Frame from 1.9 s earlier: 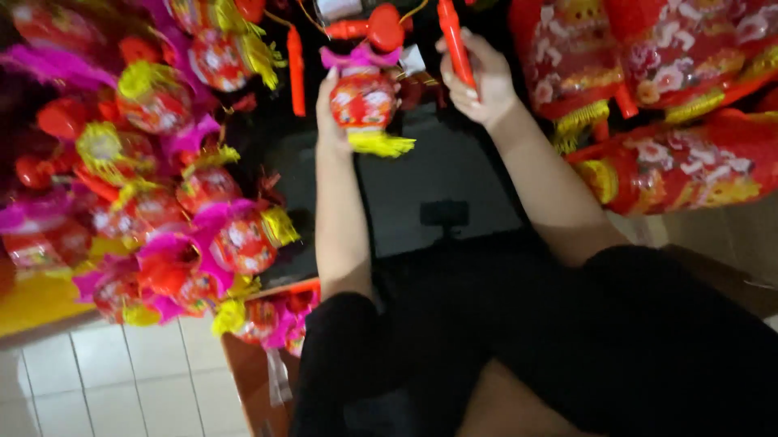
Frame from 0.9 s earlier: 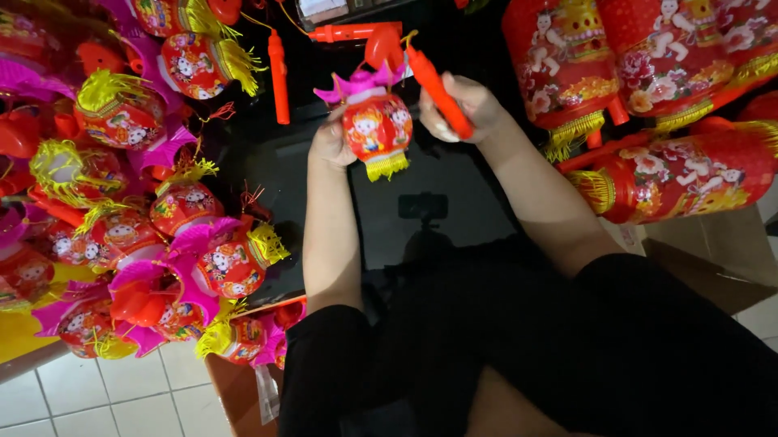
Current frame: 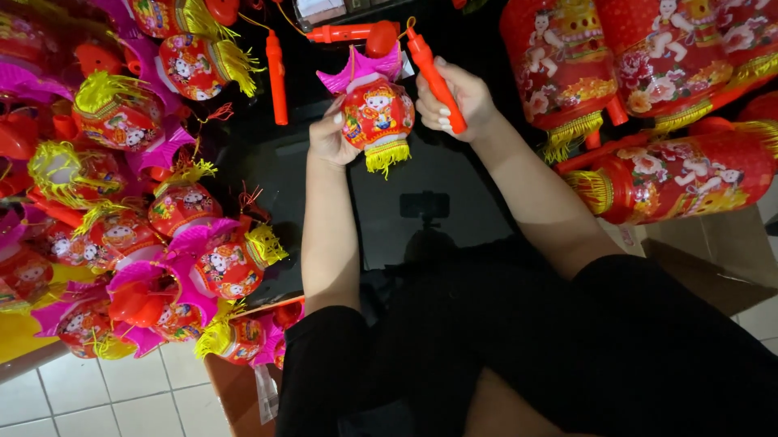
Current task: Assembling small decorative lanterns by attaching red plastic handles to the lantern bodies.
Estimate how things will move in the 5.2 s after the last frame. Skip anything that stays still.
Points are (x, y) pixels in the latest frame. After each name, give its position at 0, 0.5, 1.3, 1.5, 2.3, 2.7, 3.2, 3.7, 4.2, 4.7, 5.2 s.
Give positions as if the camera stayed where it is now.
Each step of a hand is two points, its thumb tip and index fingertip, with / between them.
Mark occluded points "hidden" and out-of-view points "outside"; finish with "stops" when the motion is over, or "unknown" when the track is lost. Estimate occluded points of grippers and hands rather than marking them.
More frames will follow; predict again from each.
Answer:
small red lantern with pink top and yellow fringe: (377, 112) (376, 106) (365, 90) (399, 148) (423, 228) (415, 204) (399, 178) (345, 181) (315, 163) stops
red plastic lantern handle: (435, 80) (435, 78) (429, 86) (469, 143) (482, 221) (476, 197) (473, 174) (454, 166) (468, 170) (438, 134) (441, 122)
left hand: (344, 119)/(375, 84) (347, 114)/(369, 83) (391, 138)/(369, 102) (425, 202)/(383, 129) (426, 261)/(437, 268) (414, 225)/(426, 203) (373, 184)/(412, 180) (380, 191)/(311, 170) (471, 138)/(473, 142) (410, 104)/(429, 97) (414, 108)/(422, 94)
right hand: (435, 64)/(427, 98) (440, 57)/(424, 91) (420, 103)/(422, 93) (456, 154)/(455, 145) (511, 260)/(476, 246) (477, 192)/(470, 182) (480, 152)/(448, 162) (452, 164)/(441, 147) (468, 152)/(453, 167) (454, 131)/(445, 154) (467, 139)/(462, 115)

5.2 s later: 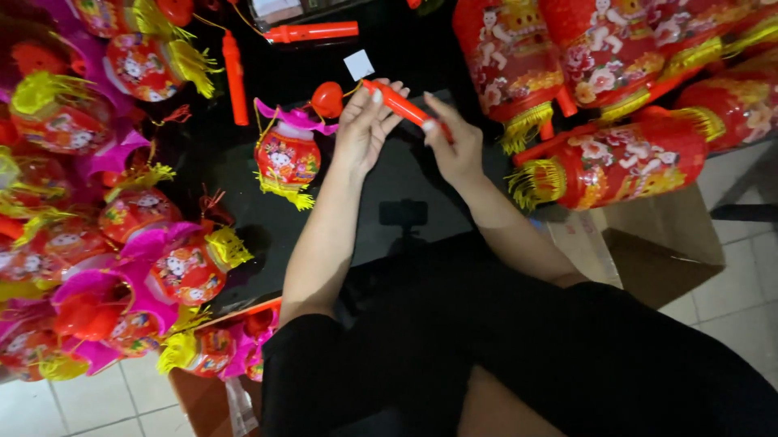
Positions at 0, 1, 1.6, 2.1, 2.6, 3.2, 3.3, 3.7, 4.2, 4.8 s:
red plastic lantern handle: (405, 108) (398, 103) (390, 102) (393, 95) (389, 120) (363, 148) (359, 145) (357, 93) (403, 90) (385, 109)
left hand: (378, 95)/(386, 82) (371, 90)/(372, 84) (354, 78)/(362, 75) (363, 86)/(371, 70) (343, 78)/(375, 87) (350, 81)/(366, 86) (351, 82)/(367, 84) (354, 83)/(377, 87) (363, 82)/(379, 89) (347, 83)/(368, 82)
right hand: (431, 123)/(426, 100) (426, 102)/(425, 107) (394, 114)/(406, 98) (413, 96)/(421, 111) (398, 135)/(387, 132) (355, 158)/(353, 145) (348, 148)/(349, 132) (344, 87)/(350, 83) (392, 89)/(394, 84) (374, 113)/(375, 100)

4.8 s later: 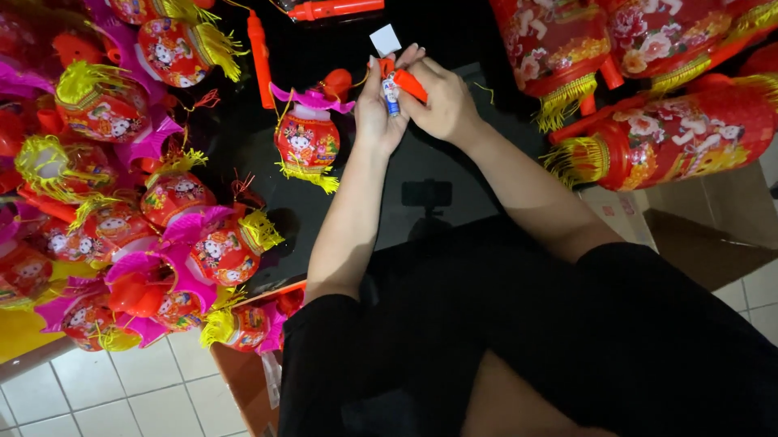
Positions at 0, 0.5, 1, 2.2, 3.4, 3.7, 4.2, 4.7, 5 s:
red plastic lantern handle: (412, 86) (410, 86) (424, 69) (384, 89) (389, 83) (394, 79) (403, 73) (393, 81) (393, 74)
blue and white battery: (391, 98) (397, 86) (410, 71) (406, 78) stops
left hand: (373, 60)/(395, 57) (375, 66)/(387, 49) (374, 59)/(379, 56) (346, 57)/(357, 51) (350, 57)/(359, 47) (351, 60)/(361, 49) (362, 64)/(364, 41) (351, 60)/(368, 45) (352, 62)/(358, 47)
right hand: (401, 91)/(402, 77) (393, 95)/(406, 103) (411, 77)/(429, 72) (393, 99)/(383, 95) (405, 93)/(392, 86) (402, 88)/(406, 66) (409, 77)/(411, 70) (400, 89)/(397, 79) (400, 84)/(409, 72)

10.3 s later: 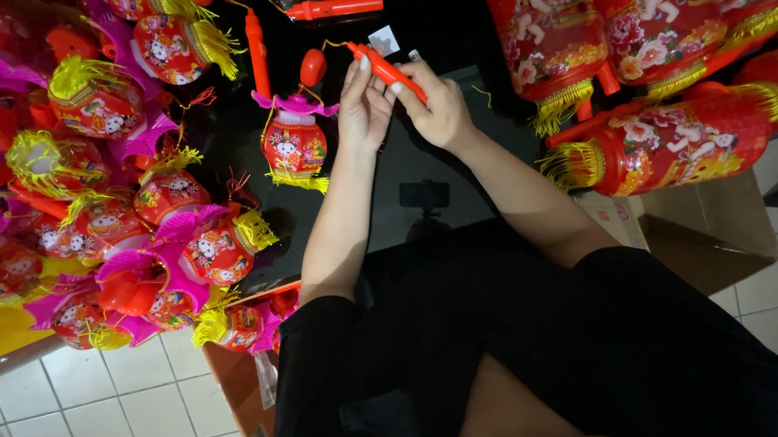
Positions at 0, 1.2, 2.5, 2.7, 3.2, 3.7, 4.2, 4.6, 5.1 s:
red plastic lantern handle: (390, 74) (393, 86) (393, 78) (393, 86) (395, 83) (400, 92) stops
left hand: (367, 63)/(365, 58) (369, 66)/(373, 55) (374, 69)/(368, 68) (374, 67)/(370, 66) (379, 69)/(377, 67) stops
right hand: (400, 87)/(399, 74) (397, 79)/(396, 103) (396, 88)/(389, 69) (401, 80)/(387, 71) (402, 73)/(397, 86) (398, 79)/(394, 95) (397, 80)/(390, 95) stops

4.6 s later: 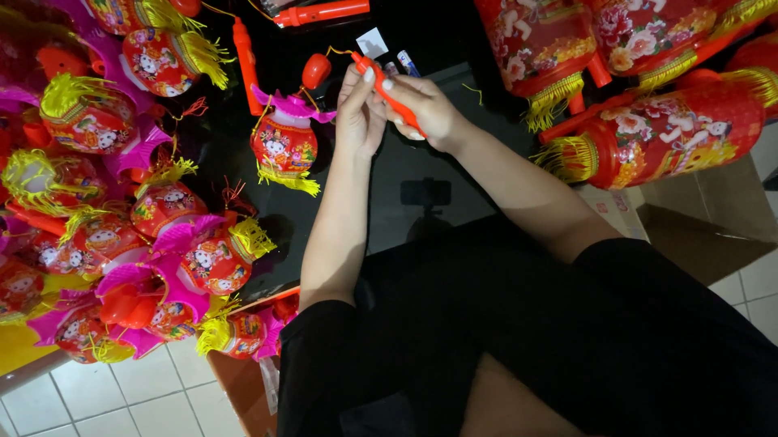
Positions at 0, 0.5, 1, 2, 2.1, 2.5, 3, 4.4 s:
small red lantern with pink top and yellow fringe: (284, 143) (284, 143) (284, 143) (284, 143) (284, 143) (284, 143) (284, 143) (376, 156)
red plastic lantern handle: (390, 95) (390, 95) (390, 95) (391, 95) (391, 95) (388, 93) (389, 96) (435, 127)
left hand: (371, 72)/(369, 71) (371, 73)/(369, 71) (370, 73)/(368, 70) (370, 74)/(369, 71) (370, 73)/(369, 70) (370, 72)/(368, 70) (370, 73)/(367, 70) (387, 214)/(293, 139)
right hand: (385, 82)/(378, 102) (385, 82)/(379, 101) (384, 82)/(379, 101) (382, 84)/(380, 100) (383, 84)/(382, 101) (382, 84)/(380, 101) (382, 84)/(379, 99) (452, 133)/(406, 117)

